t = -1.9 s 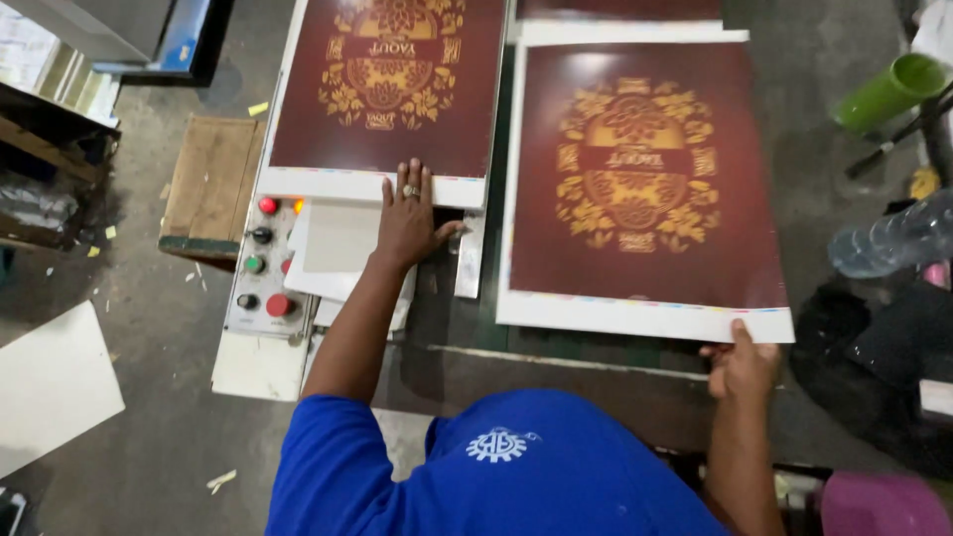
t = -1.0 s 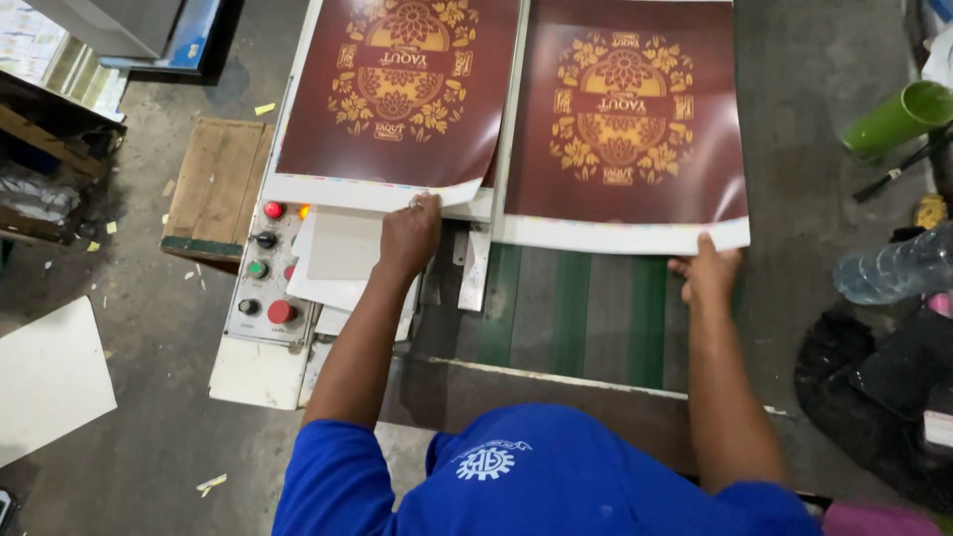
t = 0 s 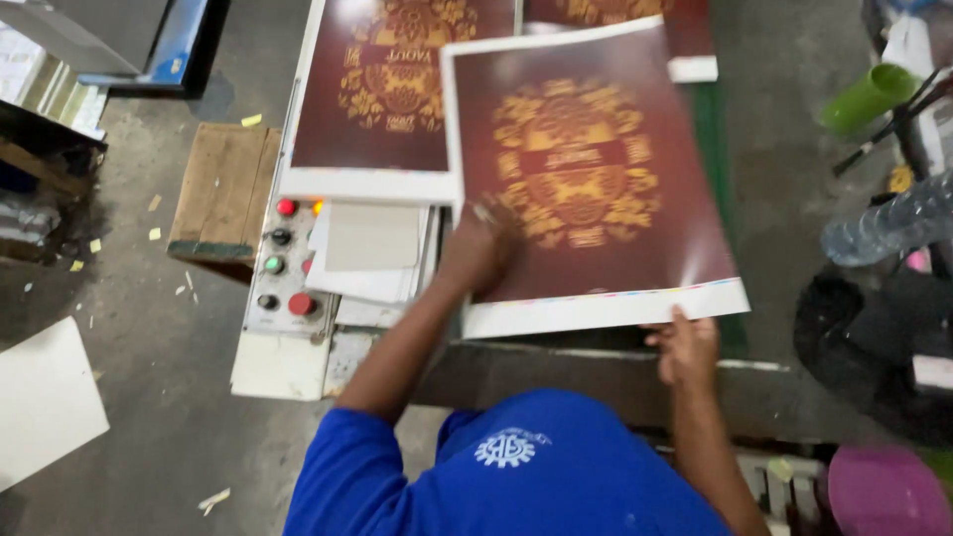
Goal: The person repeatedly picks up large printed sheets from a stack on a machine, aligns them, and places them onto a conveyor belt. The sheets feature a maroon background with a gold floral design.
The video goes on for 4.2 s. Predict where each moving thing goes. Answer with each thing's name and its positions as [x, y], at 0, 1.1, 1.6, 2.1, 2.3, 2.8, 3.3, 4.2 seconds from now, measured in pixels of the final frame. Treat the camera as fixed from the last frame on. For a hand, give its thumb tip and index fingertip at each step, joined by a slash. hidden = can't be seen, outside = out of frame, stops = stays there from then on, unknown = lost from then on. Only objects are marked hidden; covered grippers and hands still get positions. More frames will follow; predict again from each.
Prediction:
maroon and gold printed sheet: [575, 164] [628, 58] outside outside outside outside outside hidden
maroon and gold printed sheet: [399, 60] [427, 49] [527, 136] [651, 186] [649, 206] [629, 103] [638, 41] [638, 41]
maroon and gold printed sheet: hidden hidden [412, 14] [412, 14] [412, 14] [435, 31] [488, 93] [659, 210]
left hand: [516, 231]/[500, 206] [438, 188]/[436, 189] [577, 307]/[571, 278] [464, 200]/[432, 157] [437, 188]/[431, 173] [445, 183]/[436, 186] [522, 253]/[522, 231] [442, 193]/[433, 167]
right hand: [675, 306]/[678, 293] [676, 181]/[663, 181] [590, 297]/[581, 294] [728, 349]/[731, 340] [722, 358]/[725, 348] [689, 234]/[685, 230] [598, 296]/[593, 279] [725, 365]/[729, 355]

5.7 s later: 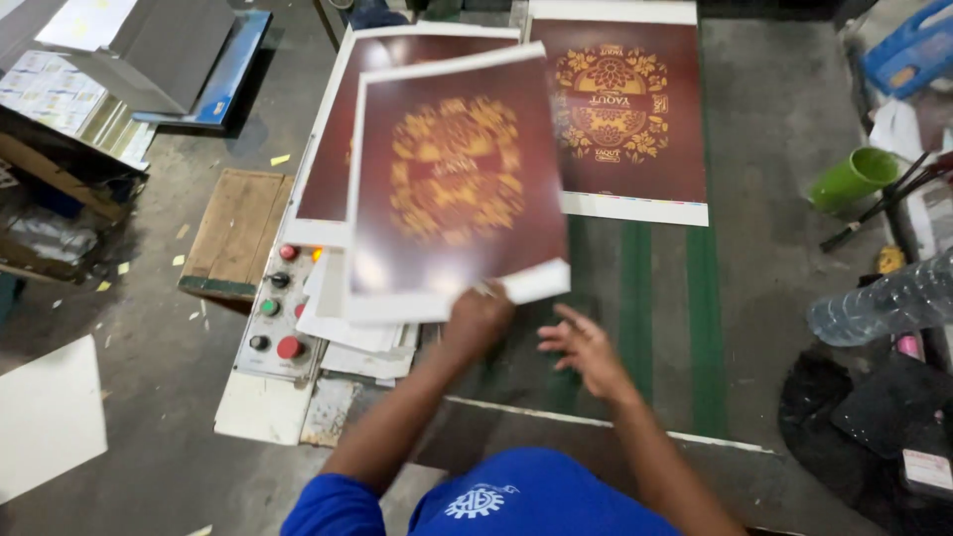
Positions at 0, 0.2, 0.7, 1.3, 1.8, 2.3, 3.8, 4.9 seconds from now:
maroon and gold printed sheet: [456, 171] [240, 215] [499, 252] [511, 268] [597, 232] [597, 232] hidden hidden
maroon and gold printed sheet: [340, 127] [340, 127] [340, 127] [377, 171] [431, 249] [543, 262] [661, 186] hidden
maroon and gold printed sheet: hidden hidden hidden hidden [324, 184] [324, 184] [514, 263] [621, 271]
maroon and gold printed sheet: hidden hidden hidden hidden hidden hidden [380, 168] [428, 166]
left hand: [503, 305]/[498, 285] [524, 357]/[518, 323] [432, 272]/[406, 213] [417, 271]/[411, 276] [450, 369]/[452, 352] [536, 352]/[532, 324] [582, 415]/[584, 393] [446, 245]/[438, 253]
right hand: [565, 327]/[561, 308] [546, 344]/[537, 337] [684, 421]/[700, 405] [682, 377]/[686, 368] [643, 300]/[636, 298] [637, 394]/[642, 382] [593, 382]/[580, 372] [688, 413]/[689, 408]

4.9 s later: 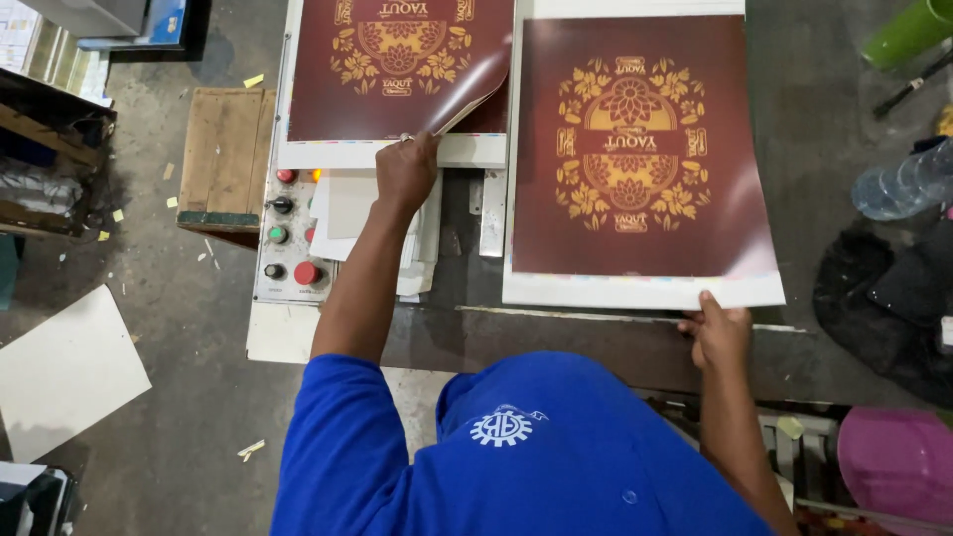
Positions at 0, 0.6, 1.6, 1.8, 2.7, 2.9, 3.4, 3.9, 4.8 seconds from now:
maroon and gold printed sheet: [631, 144] outside outside outside outside outside hidden hidden hidden
maroon and gold printed sheet: [402, 22] [475, 128] [651, 210] [652, 213] [668, 32] outside outside outside hidden
maroon and gold printed sheet: hidden [314, 155] [433, 164] [438, 158] outside outside outside [598, 49] [653, 84]
maroon and gold printed sheet: hidden [304, 100] [304, 100] [304, 100] [304, 100] [304, 100] [304, 100] [304, 100] [401, 21]
left hand: [437, 137]/[430, 149] [553, 278]/[560, 257] [470, 293]/[449, 189] [458, 233]/[417, 181] [405, 191]/[400, 168] [364, 141]/[363, 126] [455, 188]/[460, 156] [489, 148]/[484, 109] [400, 163]/[397, 169]
right hand: [704, 291]/[705, 286] [617, 287]/[614, 262] [760, 377]/[763, 372] [766, 377]/[774, 363] [778, 204]/[780, 197] [740, 169]/[745, 166] [692, 110]/[695, 102] [699, 242]/[707, 236] [727, 256]/[732, 253]

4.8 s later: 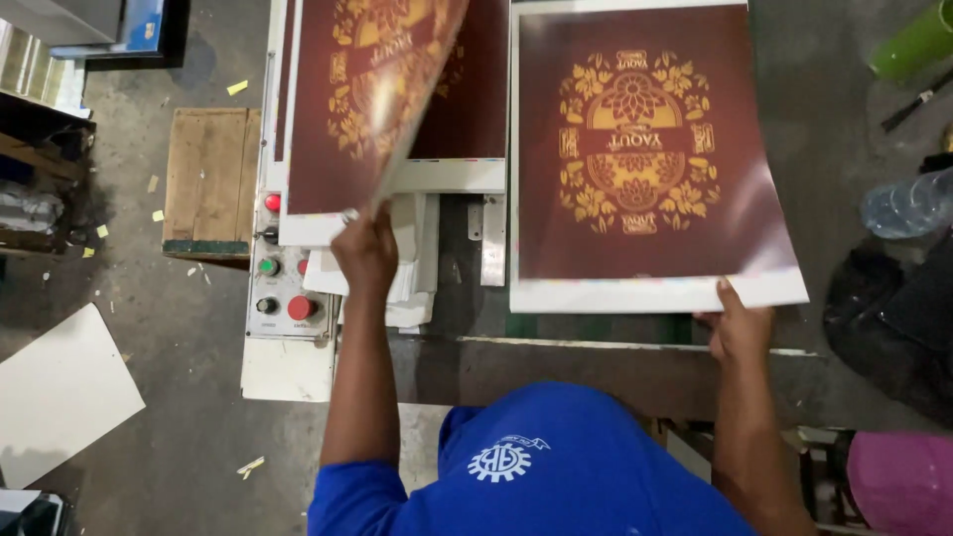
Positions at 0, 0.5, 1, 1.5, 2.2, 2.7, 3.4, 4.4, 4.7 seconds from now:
maroon and gold printed sheet: [637, 143] [647, 11] [653, 48] [653, 48] hidden hidden hidden hidden hidden
maroon and gold printed sheet: [380, 63] [450, 118] [554, 161] [668, 194] [635, 67] [643, 31] hidden hidden hidden
maroon and gold printed sheet: [469, 89] [469, 89] [469, 89] [469, 89] [397, 55] [515, 180] [645, 215] hidden hidden
maroon and gold printed sheet: hidden hidden hidden hidden hidden [373, 126] [373, 126] [446, 298] [520, 224]
left hand: [386, 202]/[383, 207] [424, 278]/[435, 249] [588, 345]/[595, 305] [486, 204]/[436, 145] [428, 187]/[428, 173] [591, 338]/[589, 302] [452, 206]/[444, 185] [559, 372]/[554, 364] [493, 320]/[487, 311]
right hand: [723, 281]/[728, 277] [689, 128]/[687, 126] [609, 316]/[607, 301] [757, 343]/[763, 331] [716, 199]/[709, 196] [620, 315]/[611, 304] [737, 383]/[747, 369] unknown

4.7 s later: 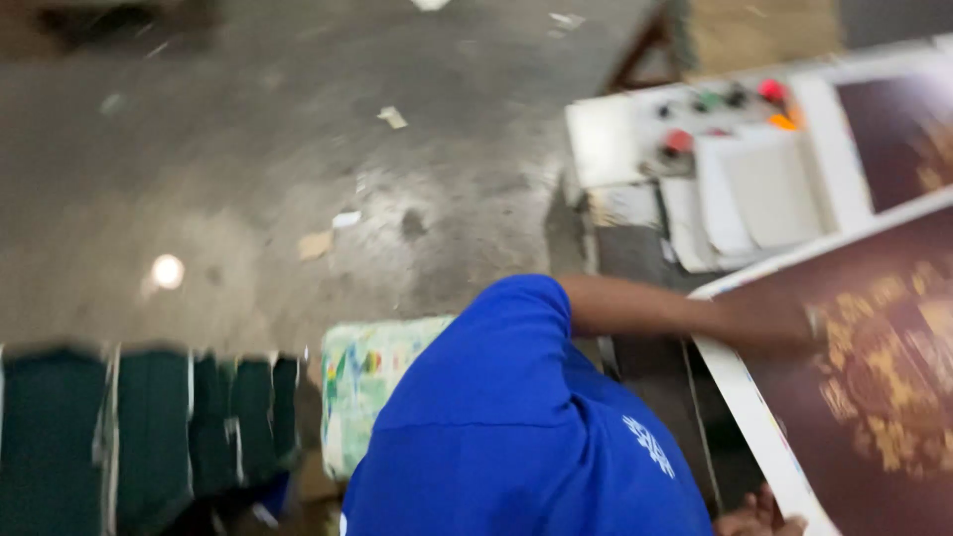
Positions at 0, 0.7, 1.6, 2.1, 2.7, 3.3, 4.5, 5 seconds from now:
maroon and gold printed sheet: [901, 365] outside outside outside hidden hidden hidden hidden
maroon and gold printed sheet: [905, 134] [905, 134] outside outside outside outside outside hidden
left hand: [792, 356]/[795, 346] [921, 307]/outside [874, 493]/[922, 486] [925, 324]/outside outside [935, 259]/[934, 261] [894, 292]/[937, 251] [924, 252]/[932, 235]
right hand: [785, 518]/[800, 507] outside [865, 512]/[872, 491] outside outside outside outside outside

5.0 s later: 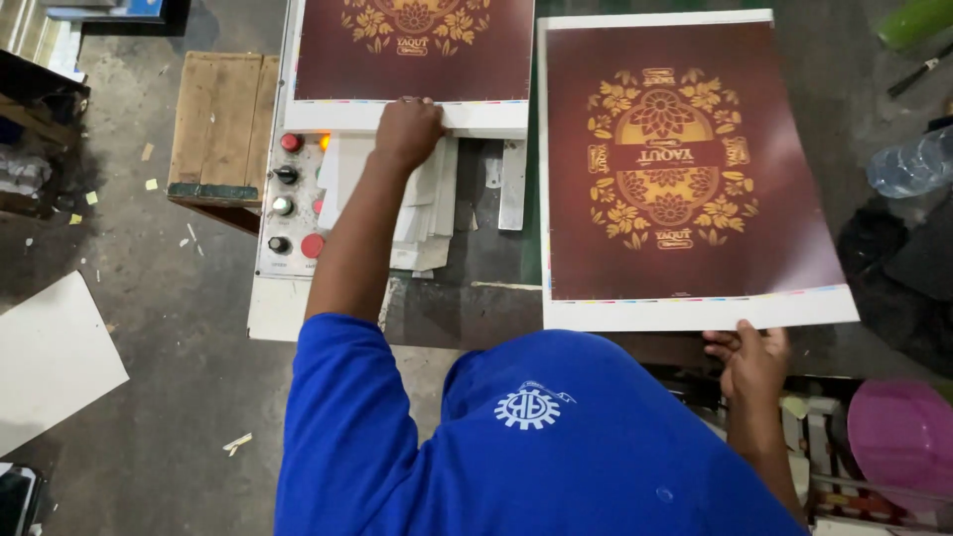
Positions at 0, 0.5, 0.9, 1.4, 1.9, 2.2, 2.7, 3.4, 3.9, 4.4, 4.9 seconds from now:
maroon and gold printed sheet: [667, 158] [653, 70] outside outside outside hidden hidden hidden hidden hidden hidden
maroon and gold printed sheet: [414, 15] outside [512, 88] [637, 137] [661, 160] [659, 126] [627, 75] [627, 75] [627, 75] hidden hidden
maroon and gold printed sheet: hidden hidden [334, 14] [334, 14] outside [453, 31] [449, 135] [595, 136] [631, 142] [640, 92] [640, 25]
maroon and gold printed sheet: hidden hidden hidden hidden hidden hidden outside outside [399, 8] outside [448, 39]
left hand: [441, 123]/[429, 114] [432, 116]/[424, 120] [561, 245]/[561, 224] [469, 124]/[453, 86] [426, 71]/[431, 72] [459, 154]/[456, 161] [556, 281]/[550, 254] [431, 158]/[401, 101] [403, 78]/[406, 82] [411, 143]/[417, 129] [508, 199]/[512, 174]
right hand: [744, 321]/[749, 307] [703, 213]/[695, 207] [609, 261]/[600, 244] [712, 300]/[722, 284] [731, 319]/[737, 307] [709, 279]/[715, 265] [613, 289]/[605, 277] [741, 286]/[750, 269] [725, 305]/[735, 292] [717, 244]/[724, 233] [626, 249]/[630, 233]

